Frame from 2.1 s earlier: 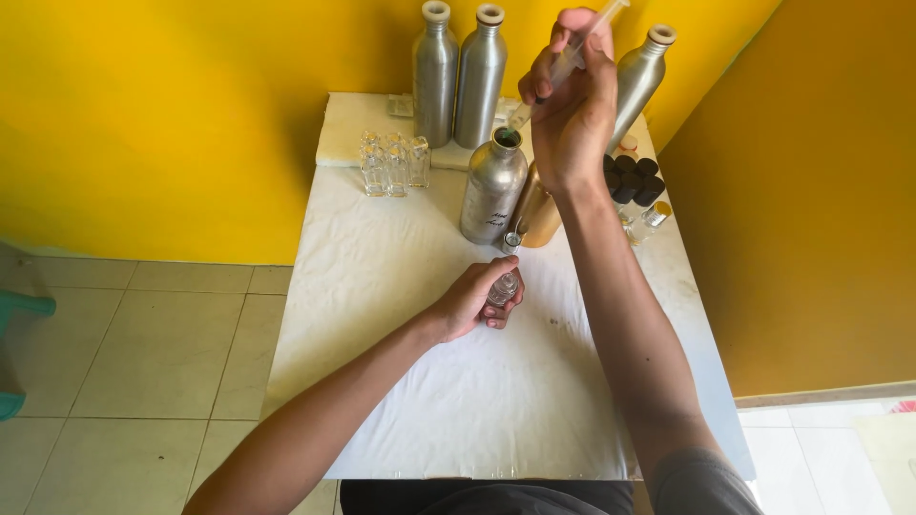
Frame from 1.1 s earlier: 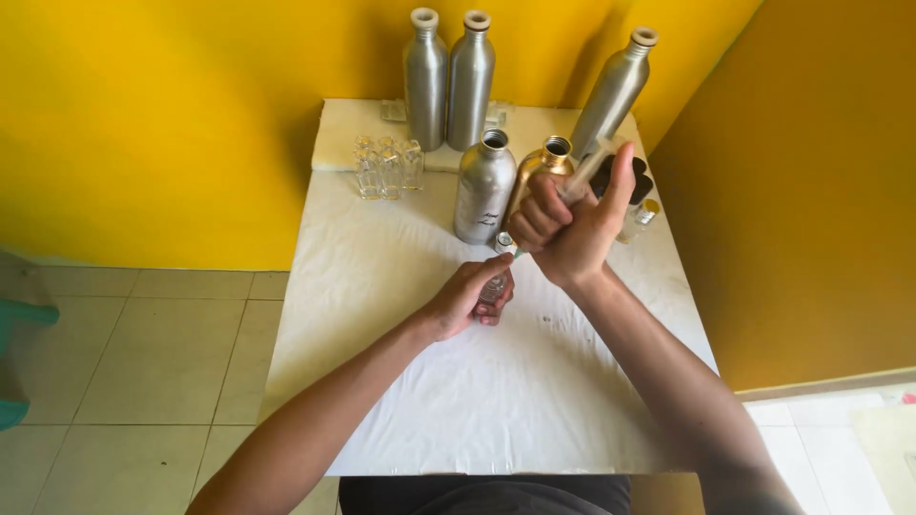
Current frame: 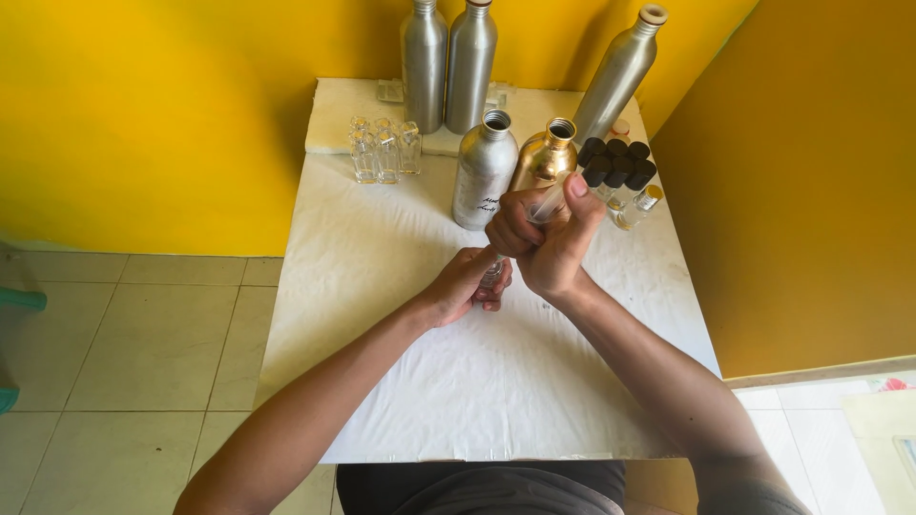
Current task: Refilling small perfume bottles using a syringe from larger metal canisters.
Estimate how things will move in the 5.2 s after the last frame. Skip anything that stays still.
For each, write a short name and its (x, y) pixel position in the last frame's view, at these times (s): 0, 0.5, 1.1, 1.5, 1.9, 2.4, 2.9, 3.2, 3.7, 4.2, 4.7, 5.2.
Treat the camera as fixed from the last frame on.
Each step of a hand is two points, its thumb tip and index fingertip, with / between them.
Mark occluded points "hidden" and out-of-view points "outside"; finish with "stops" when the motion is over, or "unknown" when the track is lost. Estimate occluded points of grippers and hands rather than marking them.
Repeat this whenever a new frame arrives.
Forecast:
clear plastic syringe: (544, 209) (545, 208) (551, 199) (552, 197) (510, 182) (584, 55) (546, 50) (520, 63) (518, 83) (515, 86) (503, 85) (507, 84)
right hand: (586, 176)/(542, 237) (587, 176)/(548, 232) (585, 168)/(557, 221) (582, 163)/(552, 219) (521, 171)/(486, 162) outside/(621, 25) outside/(571, 37) outside/(535, 32) (538, 59)/(502, 61) (527, 55)/(519, 79) (510, 52)/(480, 46) (515, 54)/(484, 39)

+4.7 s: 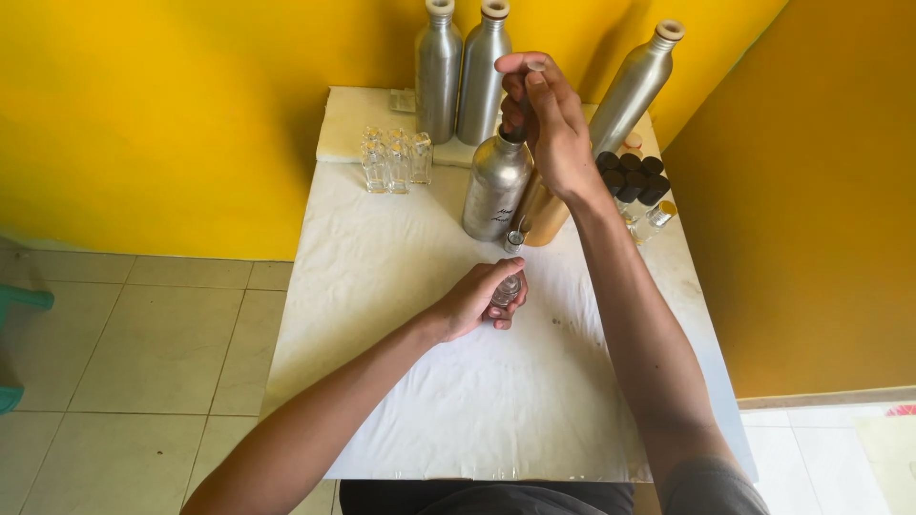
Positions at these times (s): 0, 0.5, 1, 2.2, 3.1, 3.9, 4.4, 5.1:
clear plastic syringe: (524, 106) (528, 105) (525, 115) (521, 107) (528, 109) (561, 98) (602, 167) (566, 202)
right hand: (532, 75)/(501, 67) (537, 76)/(506, 61) (530, 94)/(503, 103) (528, 84)/(492, 91) (538, 79)/(506, 94) (611, 70)/(568, 38) (672, 138)/(609, 166) (603, 162)/(576, 215)

